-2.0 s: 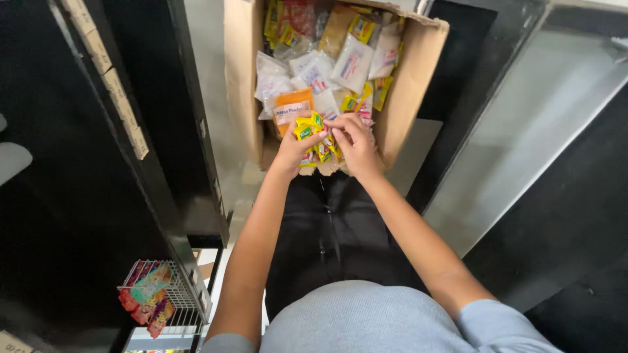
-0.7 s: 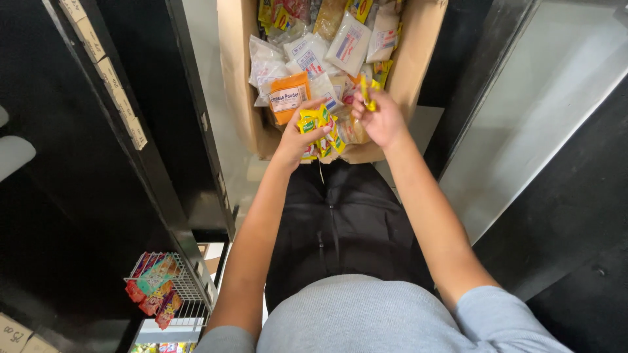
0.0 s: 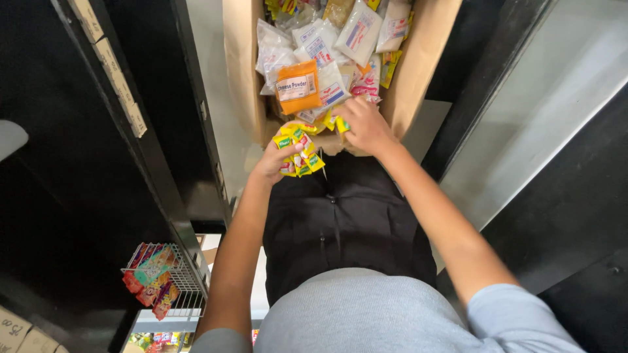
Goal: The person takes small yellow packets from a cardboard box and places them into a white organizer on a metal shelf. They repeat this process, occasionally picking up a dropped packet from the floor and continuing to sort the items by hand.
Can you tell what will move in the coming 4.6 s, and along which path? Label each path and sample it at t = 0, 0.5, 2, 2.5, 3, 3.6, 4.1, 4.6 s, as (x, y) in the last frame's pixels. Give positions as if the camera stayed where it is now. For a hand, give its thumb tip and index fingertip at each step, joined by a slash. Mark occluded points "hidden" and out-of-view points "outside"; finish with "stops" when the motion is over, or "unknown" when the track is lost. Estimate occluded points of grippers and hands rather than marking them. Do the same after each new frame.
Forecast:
bunch of yellow packets: (298, 150) (296, 149) (318, 138) (317, 133) (318, 133) (319, 134) (318, 133) (323, 129)
small handful of yellow packets: (338, 123) (341, 112) (374, 67) (385, 62) (353, 75) (383, 72) (378, 66) (387, 93)
clear bag of white powder: (394, 26) (394, 26) (394, 26) (397, 16) (351, 10) outside stops
left hand: (303, 145)/(302, 127) (302, 145)/(300, 123) (323, 132)/(320, 113) (323, 127)/(317, 110) (324, 127)/(320, 112) (323, 128)/(319, 111) (322, 127)/(317, 109) (329, 123)/(324, 106)
right hand: (346, 128)/(336, 109) (344, 106)/(342, 102) (371, 75)/(377, 50) (386, 73)/(388, 50) (365, 76)/(357, 40) (376, 79)/(389, 50) (377, 77)/(379, 53) (389, 92)/(392, 84)

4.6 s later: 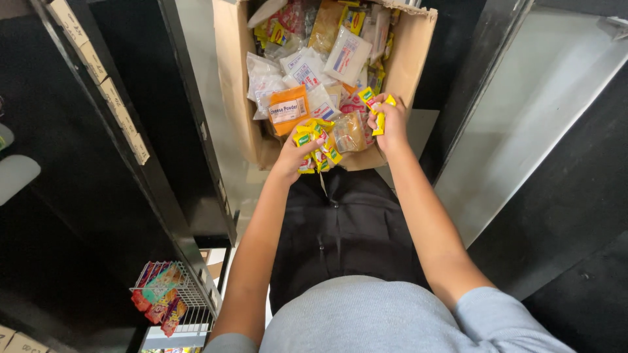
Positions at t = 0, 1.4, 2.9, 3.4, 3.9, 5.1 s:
bunch of yellow packets: (316, 145) (308, 147) (286, 183) (309, 296) outside outside
small handful of yellow packets: (376, 108) (410, 72) (366, 130) outside outside outside
left hand: (321, 140)/(316, 124) (312, 142)/(309, 126) (292, 179)/(292, 160) (312, 266)/(326, 246) (385, 344)/(394, 328) outside
right hand: (377, 107)/(380, 99) (397, 74)/(403, 68) (363, 136)/(367, 124) (328, 347)/(335, 342) outside outside

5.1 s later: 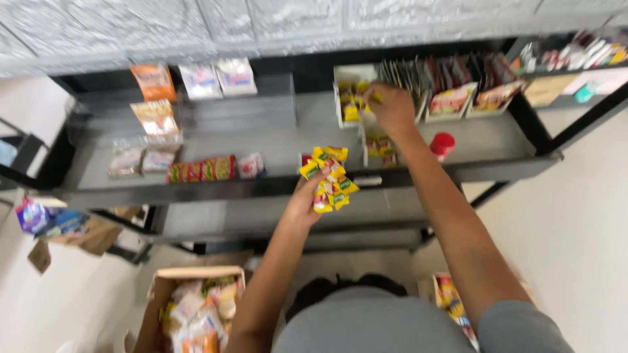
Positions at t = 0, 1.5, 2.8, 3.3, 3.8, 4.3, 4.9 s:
bunch of yellow packets: (329, 178) (345, 202) (350, 219) (348, 230) (345, 225) (350, 230) (343, 231)
small handful of yellow packets: (369, 99) (395, 157) (402, 172) hidden hidden hidden hidden
left hand: (326, 170)/(328, 158) (340, 193)/(346, 190) (348, 209)/(355, 207) (344, 219)/(351, 218) (342, 214)/(348, 211) (349, 220)/(349, 216) (342, 220)/(342, 216)
right hand: (366, 101)/(367, 98) (394, 157)/(405, 144) (403, 176)/(406, 168) (388, 164)/(384, 156) (399, 169)/(396, 160) (390, 166)/(399, 166) (375, 159)/(379, 158)

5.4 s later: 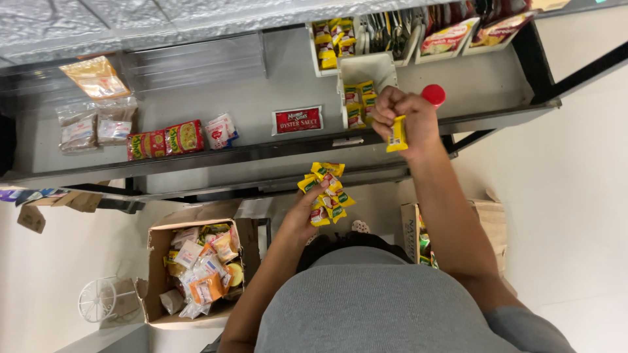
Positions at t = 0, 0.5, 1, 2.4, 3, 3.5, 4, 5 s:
bunch of yellow packets: (327, 193) (346, 183) (338, 179) (331, 179) (338, 175) (334, 179) (329, 170) (336, 181)
small yellow packet: (397, 134) (367, 144) (368, 122) (367, 107) hidden hidden hidden hidden
small yellow packet: hidden hidden hidden (357, 146) (361, 117) (365, 94) (365, 94) hidden
small yellow packet: hidden hidden hidden hidden hidden hidden (342, 162) (374, 105)
left hand: (324, 183)/(328, 176) (346, 172)/(350, 167) (338, 170)/(342, 163) (335, 168)/(333, 159) (345, 163)/(337, 150) (338, 166)/(332, 154) (331, 160)/(332, 148) (339, 170)/(340, 156)
right hand: (401, 107)/(394, 107) (381, 145)/(380, 133) (372, 126)/(379, 107) (371, 156)/(368, 147) (367, 103)/(368, 96) (386, 95)/(377, 89) (340, 177)/(342, 154) (375, 94)/(375, 88)

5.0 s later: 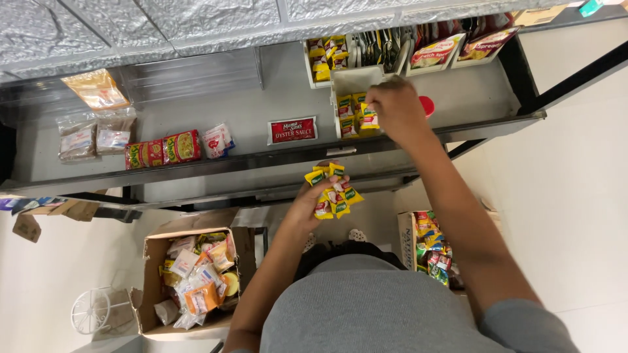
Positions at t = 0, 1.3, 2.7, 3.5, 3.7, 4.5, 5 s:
bunch of yellow packets: (333, 190) (332, 197) (317, 181) (322, 190) (323, 185) (303, 198) (309, 201)
small yellow packet: hidden (355, 175) (360, 102) (360, 102) (360, 102) hidden hidden
small yellow packet: hidden hidden hidden (330, 182) (331, 172) (347, 117) (346, 125)
small yellow packet: hidden hidden hidden (338, 200) (345, 204) (322, 243) (322, 243)
left hand: (335, 179)/(336, 165) (341, 188)/(341, 172) (317, 167)/(314, 156) (316, 170)/(326, 170) (318, 167)/(330, 168) (305, 186)/(307, 179) (307, 184)/(315, 187)
right hand: (369, 105)/(369, 100) (373, 183)/(362, 179) (356, 141)/(345, 127) (345, 188)/(341, 179) (340, 180)/(340, 171) (347, 112)/(346, 104) (363, 140)/(350, 125)

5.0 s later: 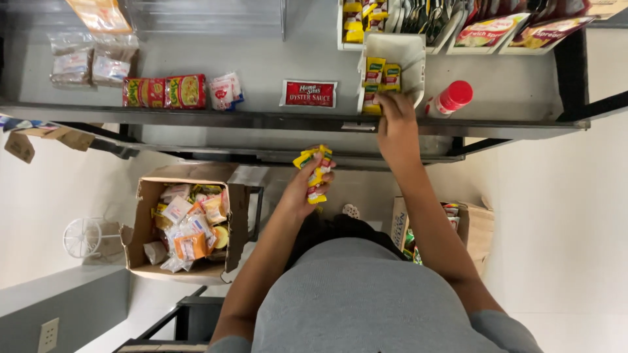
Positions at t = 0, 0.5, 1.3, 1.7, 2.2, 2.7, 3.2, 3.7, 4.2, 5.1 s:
bunch of yellow packets: (315, 173) (337, 174) (346, 163) (341, 159) (341, 157) (339, 161) (336, 164) (336, 157) (344, 162) (335, 161)
small yellow packet: hidden (361, 161) hidden hidden (373, 73) (373, 73) (373, 73) (373, 73) (373, 73) hidden
small yellow packet: hidden hidden hidden hidden (353, 142) (365, 150) (390, 104) (391, 101) (391, 101) hidden
left hand: (317, 155)/(324, 158) (344, 156)/(352, 151) (365, 156)/(362, 140) (357, 145)/(355, 133) (340, 135)/(350, 142) (355, 149)/(354, 140) (347, 146)/(355, 147) (326, 131)/(346, 147) (338, 133)/(355, 149) (338, 136)/(344, 145)
right hand: (385, 117)/(376, 98) (366, 160)/(370, 149) (379, 81)/(385, 63) (381, 81)/(385, 72) (358, 144)/(362, 133) (377, 151)/(386, 141) (400, 116)/(400, 108) (401, 117)/(395, 108) (360, 157)/(364, 149) (371, 86)/(373, 76)

